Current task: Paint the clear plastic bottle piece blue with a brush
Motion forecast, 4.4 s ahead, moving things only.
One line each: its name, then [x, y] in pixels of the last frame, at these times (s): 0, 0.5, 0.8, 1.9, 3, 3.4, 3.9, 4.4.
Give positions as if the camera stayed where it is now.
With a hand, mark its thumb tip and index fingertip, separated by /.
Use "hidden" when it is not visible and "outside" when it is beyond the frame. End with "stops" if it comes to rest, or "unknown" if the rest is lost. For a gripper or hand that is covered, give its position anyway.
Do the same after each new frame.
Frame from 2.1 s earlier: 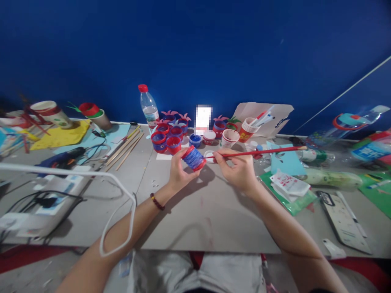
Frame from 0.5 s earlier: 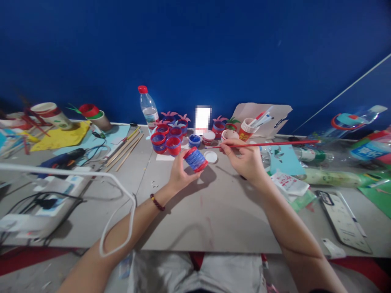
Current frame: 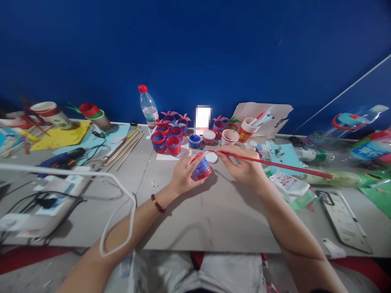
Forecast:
blue-painted plastic bottle piece with red rims: [202, 167] [201, 165] [202, 167] [200, 165] [208, 173] [208, 173] [204, 165] [204, 166]
long red paintbrush: [266, 163] [263, 164] [263, 164] [278, 152] [247, 174] [247, 174] [247, 180] [248, 186]
left hand: [205, 177]/[203, 155] [205, 175]/[203, 154] [206, 175]/[205, 156] [205, 174]/[193, 147] [210, 185]/[208, 164] [210, 185]/[209, 164] [206, 178]/[197, 152] [206, 179]/[200, 154]
right hand: [219, 154]/[215, 153] [218, 155]/[213, 154] [218, 154]/[213, 154] [229, 145]/[225, 145] [216, 158]/[209, 154] [217, 159]/[210, 156] unknown

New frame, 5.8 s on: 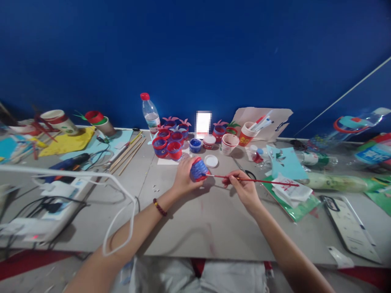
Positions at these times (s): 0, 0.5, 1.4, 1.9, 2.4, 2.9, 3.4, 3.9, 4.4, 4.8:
long red paintbrush: [252, 180] [254, 178] [253, 211] [251, 203] [260, 197] [253, 208] [245, 218] [254, 209] [247, 219] [245, 211]
right hand: [230, 175]/[229, 179] [232, 172]/[232, 178] [223, 188]/[219, 189] [221, 188]/[217, 190] [227, 182]/[224, 185] [224, 186]/[220, 187] [214, 197]/[209, 197] [222, 189]/[218, 189] [217, 193]/[212, 193] [216, 192]/[211, 194]

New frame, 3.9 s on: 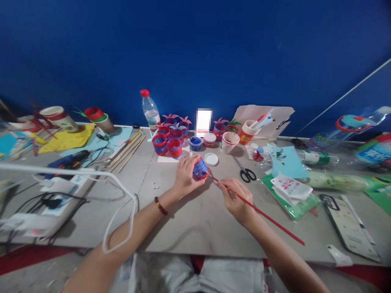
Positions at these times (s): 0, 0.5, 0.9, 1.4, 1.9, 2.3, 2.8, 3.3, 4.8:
long red paintbrush: [254, 207] [247, 217] [245, 209] [253, 208] [244, 216] [247, 211] [251, 209] [243, 222] [245, 223]
right hand: [222, 186]/[217, 187] [217, 191]/[212, 191] [216, 190]/[211, 192] [223, 184]/[219, 186] [215, 192]/[211, 193] [216, 189]/[212, 190] [223, 185]/[219, 186] [214, 194]/[208, 194] [213, 195]/[207, 195]

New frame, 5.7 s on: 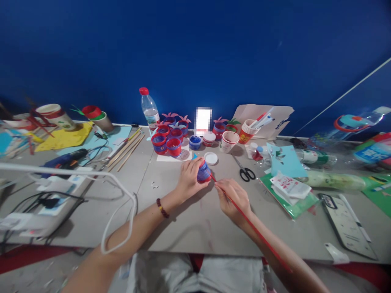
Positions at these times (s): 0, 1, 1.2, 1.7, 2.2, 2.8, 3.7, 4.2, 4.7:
long red paintbrush: [249, 221] [252, 214] [249, 223] [249, 226] [254, 214] [244, 226] [245, 226] [245, 217] [243, 226]
right hand: [219, 187]/[215, 187] [222, 185]/[217, 183] [218, 189]/[213, 187] [215, 192]/[208, 191] [224, 184]/[219, 183] [211, 196]/[206, 195] [215, 192]/[210, 191] stops

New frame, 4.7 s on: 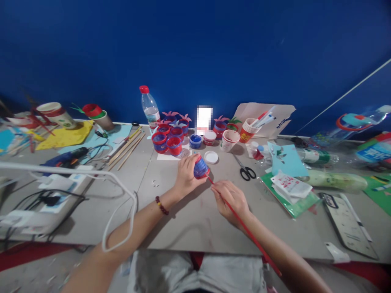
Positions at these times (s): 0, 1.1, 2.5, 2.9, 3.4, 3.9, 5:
blue-painted plastic bottle piece with red rims: [202, 168] [201, 167] [198, 162] [199, 163] [200, 163] [201, 163] [210, 172]
long red paintbrush: [243, 225] [249, 211] [236, 224] [251, 229] [242, 220] [258, 207] [228, 182]
left hand: [205, 176]/[201, 156] [204, 174]/[200, 155] [204, 170]/[195, 152] [204, 171]/[196, 152] [205, 171]/[197, 153] [205, 173]/[197, 152] [209, 187]/[208, 160]
right hand: [216, 190]/[210, 190] [219, 186]/[214, 187] [231, 204]/[226, 194] [242, 208]/[237, 205] [240, 204]/[231, 202] [237, 188]/[240, 186] [217, 182]/[217, 171]

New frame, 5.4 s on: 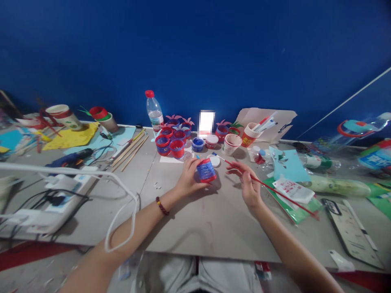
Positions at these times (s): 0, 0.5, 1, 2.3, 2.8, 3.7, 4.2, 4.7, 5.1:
long red paintbrush: [268, 186] [258, 176] [264, 175] [265, 197] [257, 222] [258, 212] [255, 210] [272, 203] [268, 201]
left hand: [210, 186]/[204, 159] [210, 184]/[208, 163] [211, 186]/[209, 165] [210, 182]/[207, 162] [211, 185]/[208, 165] [211, 184]/[208, 164] [211, 186]/[209, 166] [210, 182]/[207, 163] [211, 182]/[207, 163]
right hand: [244, 170]/[232, 165] [231, 171]/[229, 172] [233, 169]/[230, 172] [231, 178]/[226, 178] [221, 190]/[213, 188] [224, 183]/[219, 182] [219, 189]/[213, 187] [230, 181]/[226, 181] [225, 183]/[220, 184]

